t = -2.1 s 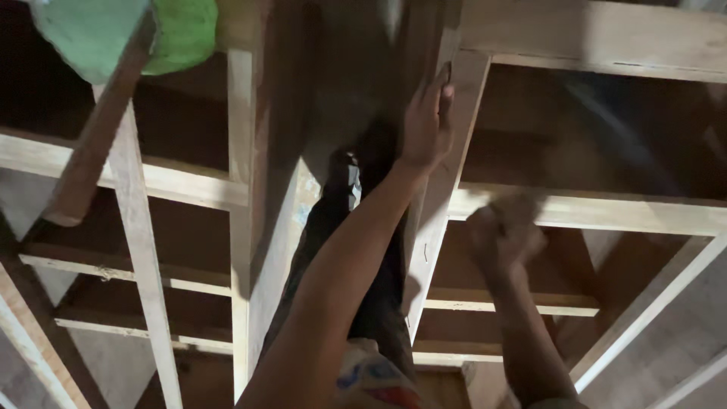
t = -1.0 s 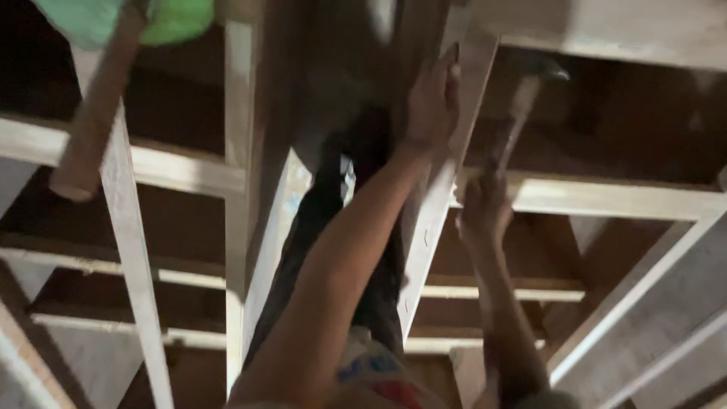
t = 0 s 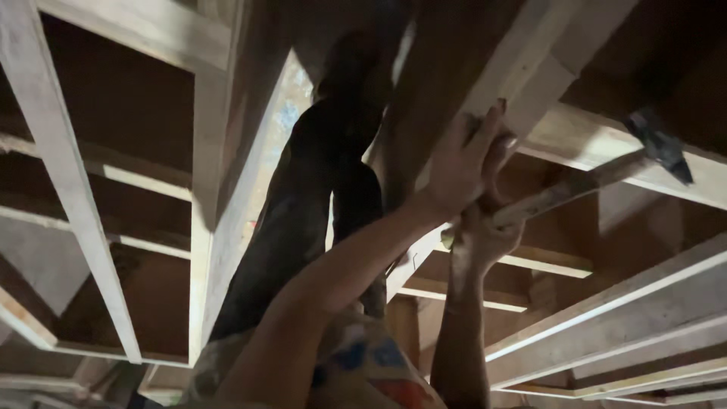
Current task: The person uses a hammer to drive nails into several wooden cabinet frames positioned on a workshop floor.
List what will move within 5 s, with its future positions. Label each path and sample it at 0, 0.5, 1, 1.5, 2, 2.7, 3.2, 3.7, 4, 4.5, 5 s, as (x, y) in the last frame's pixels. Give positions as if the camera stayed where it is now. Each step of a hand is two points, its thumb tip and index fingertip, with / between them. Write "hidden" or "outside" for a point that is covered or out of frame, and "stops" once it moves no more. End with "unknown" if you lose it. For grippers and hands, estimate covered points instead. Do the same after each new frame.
wooden-handled hammer with yellow grip end: (574, 187) (563, 187) (555, 196) (580, 173) (644, 341) (594, 216) (524, 231) (486, 262) (501, 284) (498, 285) (505, 270)
left hand: (509, 144)/(503, 104) (519, 156)/(495, 99) (519, 159)/(502, 100) (521, 154)/(502, 92) (520, 145)/(504, 87) (516, 140)/(500, 77) (492, 154)/(479, 112) (462, 225)/(442, 187) (459, 223)/(442, 179) (418, 272)/(406, 247) (420, 268)/(409, 240)
right hand: (466, 203)/(483, 176) (476, 210)/(488, 185) (458, 209)/(471, 192) (510, 232)/(504, 227) (535, 235)/(537, 231) (526, 195)/(534, 193) (459, 252)/(458, 262) (426, 278)/(429, 290) (436, 281)/(437, 287) (441, 287)/(445, 289) (451, 284)/(452, 286)

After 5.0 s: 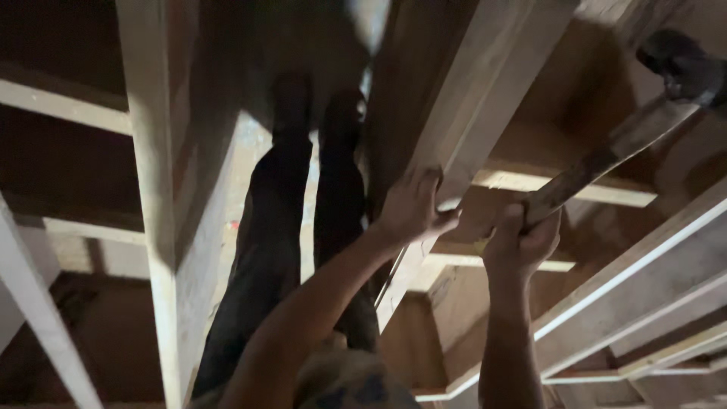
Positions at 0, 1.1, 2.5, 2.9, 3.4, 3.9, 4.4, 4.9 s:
wooden-handled hammer with yellow grip end: (602, 159) (552, 89) (477, 246) (492, 212) (558, 271) (514, 254) (551, 330) (468, 318)
left hand: (457, 212)/(438, 175) (453, 209)/(441, 175) (444, 230)/(429, 175) (450, 223)/(432, 167) (444, 221)/(430, 162) (450, 219)/(431, 159) (417, 218)/(401, 183) (422, 277)/(401, 237)
right hand: (518, 204)/(518, 209) (512, 154)/(514, 156) (419, 272)/(420, 275) (453, 253)/(450, 251) (483, 265)/(477, 263) (475, 256)/(477, 260) (476, 305)/(476, 299) (406, 323)/(410, 329)

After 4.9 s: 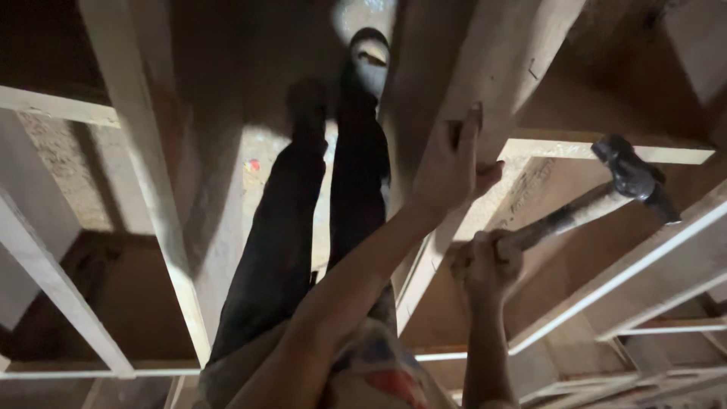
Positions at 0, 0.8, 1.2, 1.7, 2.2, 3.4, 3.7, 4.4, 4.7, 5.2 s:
wooden-handled hammer with yellow grip end: (568, 216) (633, 307) (592, 223) (542, 142) (511, 256) (536, 340) (552, 331) (467, 244) (456, 278) (453, 317)
left hand: (500, 169)/(471, 111) (489, 156)/(472, 88) (490, 151)/(471, 81) (492, 146)/(475, 73) (460, 245)/(428, 198) (460, 222)/(439, 185) (460, 222)/(438, 185) (456, 221)/(434, 179) (429, 215)/(419, 186) (430, 280)/(414, 257)
right hand: (478, 235)/(485, 242) (556, 228)/(542, 214) (538, 203)/(532, 197) (503, 189)/(499, 199) (445, 262)/(452, 257) (492, 300)/(486, 277) (507, 307)/(492, 280) (441, 271)/(440, 277) (422, 300)/(419, 309) (417, 333)/(411, 335)

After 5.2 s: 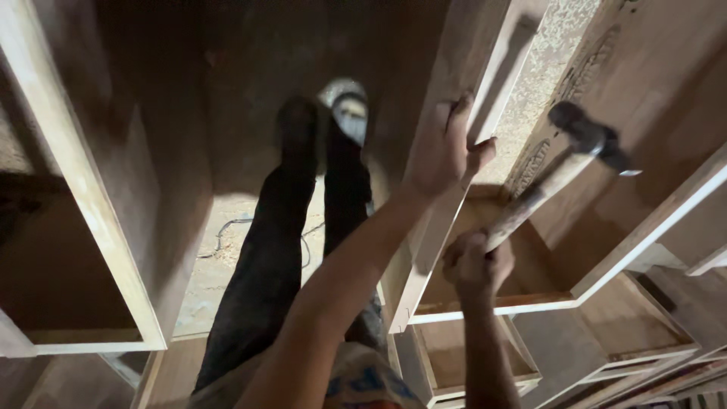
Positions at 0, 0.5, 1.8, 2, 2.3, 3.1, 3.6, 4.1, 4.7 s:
wooden-handled hammer with yellow grip end: (536, 195) (569, 123) (580, 151) (542, 195) (502, 254) (512, 248) (541, 294) (547, 280) (492, 195)
left hand: (492, 143)/(470, 97) (492, 135)/(464, 89) (482, 123)/(456, 83) (448, 155)/(435, 128) (455, 231)/(430, 200) (451, 228)/(429, 204) (458, 225)/(432, 198) (453, 221)/(432, 200) (456, 219)/(431, 192)
right hand: (477, 233)/(465, 244) (508, 176)/(502, 167) (522, 198)/(511, 207) (491, 234)/(484, 241) (460, 283)/(456, 287) (462, 274)/(459, 263) (489, 296)/(483, 284) (494, 280)/(488, 267) (467, 235)/(466, 227)

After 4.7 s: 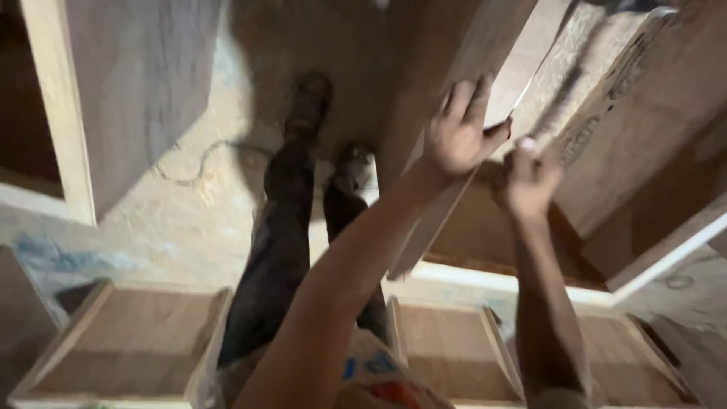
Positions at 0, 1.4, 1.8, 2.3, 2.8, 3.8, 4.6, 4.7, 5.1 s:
wooden-handled hammer with yellow grip end: (568, 89) (526, 223) (529, 220) (540, 228) (505, 194) (497, 180) (468, 277) (466, 281) (465, 292)
left hand: (511, 121)/(489, 71) (446, 210)/(438, 181) (460, 218)/(440, 189) (453, 203)/(438, 181) (449, 204)/(433, 180) (446, 196)/(433, 171) (416, 268)/(396, 242) (419, 280)/(395, 247) (416, 268)/(399, 245)
right hand: (521, 145)/(519, 141) (454, 238)/(466, 232) (462, 240)/(478, 241) (475, 246)/(470, 251) (492, 232)/(492, 241) (495, 238)/(500, 244) (444, 303)/(434, 309) (438, 307)/(430, 312) (431, 322)/(428, 316)

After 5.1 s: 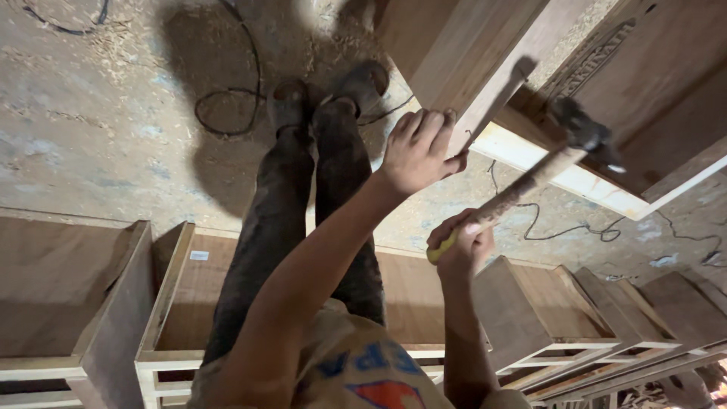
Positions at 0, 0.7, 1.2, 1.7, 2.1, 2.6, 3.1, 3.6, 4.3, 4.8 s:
wooden-handled hammer with yellow grip end: (527, 184) (493, 149) (561, 235) (475, 179) (493, 164) (497, 162) (472, 182) (441, 188) (466, 187) (526, 164)
left hand: (462, 152)/(450, 111) (453, 152)/(441, 117) (453, 154)/(440, 121) (463, 156)/(442, 108) (455, 152)/(439, 112) (462, 169)/(442, 116) (465, 160)/(445, 113) (463, 164)/(441, 125) (464, 150)/(444, 99) (451, 151)/(445, 126)
right hand: (478, 225)/(461, 225) (458, 195)/(452, 201) (508, 230)/(479, 216) (465, 208)/(479, 199) (483, 187)/(500, 179) (485, 195)/(500, 186) (458, 204)/(468, 207) (447, 191)/(458, 191) (464, 200)/(490, 191) (518, 174)/(531, 176)

